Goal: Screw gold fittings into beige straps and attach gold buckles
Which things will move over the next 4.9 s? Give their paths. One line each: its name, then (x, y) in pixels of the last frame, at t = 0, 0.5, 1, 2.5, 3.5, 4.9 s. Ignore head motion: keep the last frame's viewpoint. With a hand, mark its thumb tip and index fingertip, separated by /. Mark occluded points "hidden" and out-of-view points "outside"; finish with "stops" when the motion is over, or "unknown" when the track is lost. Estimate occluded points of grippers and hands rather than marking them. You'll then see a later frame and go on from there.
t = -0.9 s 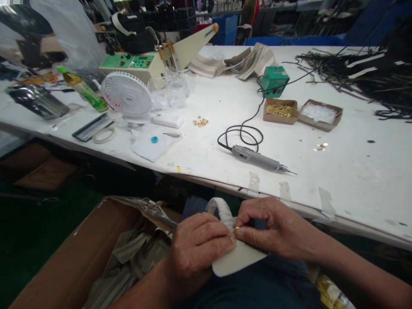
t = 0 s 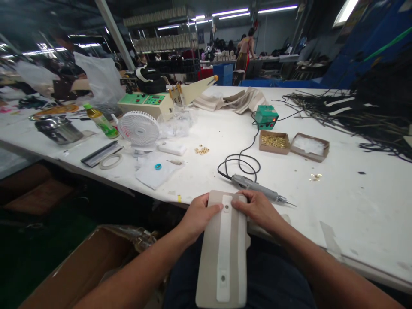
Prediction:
grey electric screwdriver: (257, 189) (257, 189) (253, 188) (239, 170) (237, 171) (254, 158)
right hand: (233, 202)/(233, 205) (231, 198)/(231, 198) (251, 189)/(251, 181) (218, 180)/(225, 183) (217, 181)/(225, 184) (232, 167)/(237, 174)

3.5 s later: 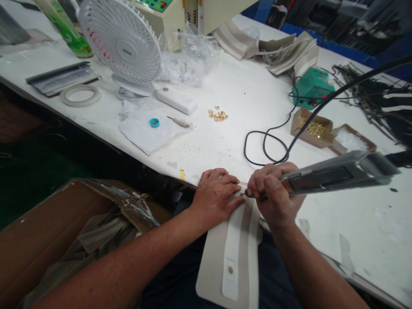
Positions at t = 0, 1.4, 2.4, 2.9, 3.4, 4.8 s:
beige strap panel with handle and gold buckles: (230, 251) (233, 245) (240, 244) (263, 270) (274, 283) (272, 234)
grey electric screwdriver: (325, 176) (352, 157) (295, 183) stops
left hand: (245, 199)/(243, 192) (244, 200)/(245, 191) (248, 244)/(245, 226) (273, 268)/(268, 240) (286, 280)/(271, 245) (295, 267)/(275, 234)
right hand: (264, 177)/(273, 184) (299, 160)/(288, 168) (240, 272)/(234, 273) (275, 257)/(275, 254) (286, 269)/(287, 270) (277, 281)/(283, 281)

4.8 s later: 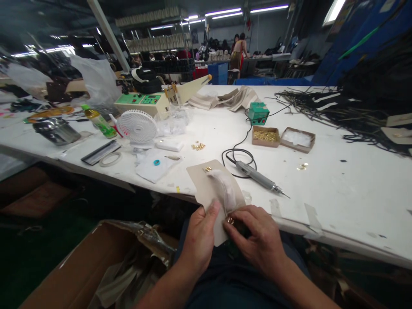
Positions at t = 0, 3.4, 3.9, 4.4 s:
right hand: (229, 224)/(230, 221) (287, 179)/(281, 182) (293, 179)/(286, 180) (297, 180)/(290, 179)

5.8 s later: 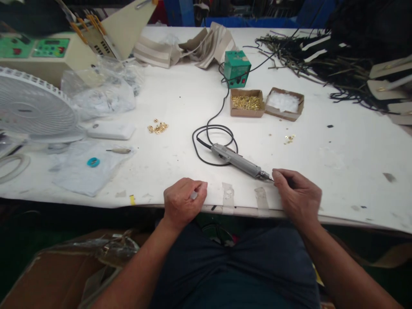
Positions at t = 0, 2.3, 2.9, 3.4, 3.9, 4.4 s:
beige panel with white stripe: hidden (219, 48) (219, 48) (220, 59) (164, 49) (166, 41)
beige panel with white stripe: hidden hidden (184, 30) (184, 30) (184, 30) (178, 60)
left hand: (203, 185)/(203, 190) (180, 119)/(185, 128) (171, 86)/(169, 81) (172, 88)/(170, 81) (170, 90)/(172, 87) (170, 87)/(168, 88)
right hand: (275, 172)/(273, 172) (182, 48)/(187, 59) (218, 20)/(232, 25) (204, 31)/(209, 43) (149, 25)/(153, 38) (181, 57)/(181, 51)

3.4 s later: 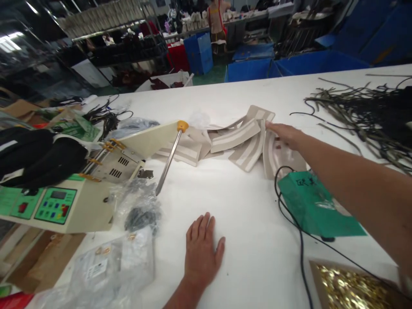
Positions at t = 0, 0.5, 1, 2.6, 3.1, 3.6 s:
beige panel with white stripe: (282, 158) (223, 247) (227, 232) stops
beige panel with white stripe: (234, 136) (234, 136) (215, 147) (232, 189) (232, 189) hidden
beige panel with white stripe: (180, 151) (180, 151) (180, 151) (180, 151) (177, 159) (192, 204)
left hand: (220, 237)/(215, 219) (218, 250)/(220, 241) (218, 243)/(217, 250) (209, 267)/(210, 259) (207, 265)/(207, 256) (207, 267)/(206, 265)
right hand: (258, 127)/(261, 131) (198, 216)/(200, 209) (222, 152)/(220, 138) (186, 158)/(196, 149) (185, 158)/(187, 152) (203, 182)/(206, 171)

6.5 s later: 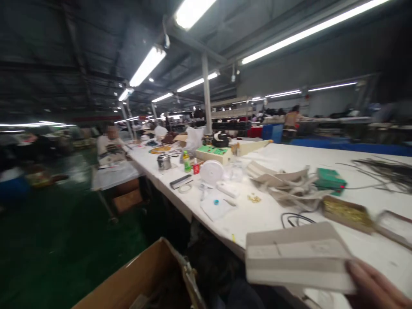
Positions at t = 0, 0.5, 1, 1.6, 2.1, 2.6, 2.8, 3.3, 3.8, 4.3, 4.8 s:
grey electric screwdriver: hidden (341, 250) (354, 254) (362, 261) (362, 261) (362, 261) (362, 261) (362, 261) (362, 261) hidden hidden
beige panel with white stripe and dark mark: hidden hidden hidden hidden hidden (263, 277) (274, 280) (317, 277) (358, 233) (358, 233) hidden
small pointed awl: (230, 203) (230, 203) (230, 203) (230, 203) (230, 203) (230, 203) (230, 203) (230, 203) (230, 203) (232, 192) (224, 202)

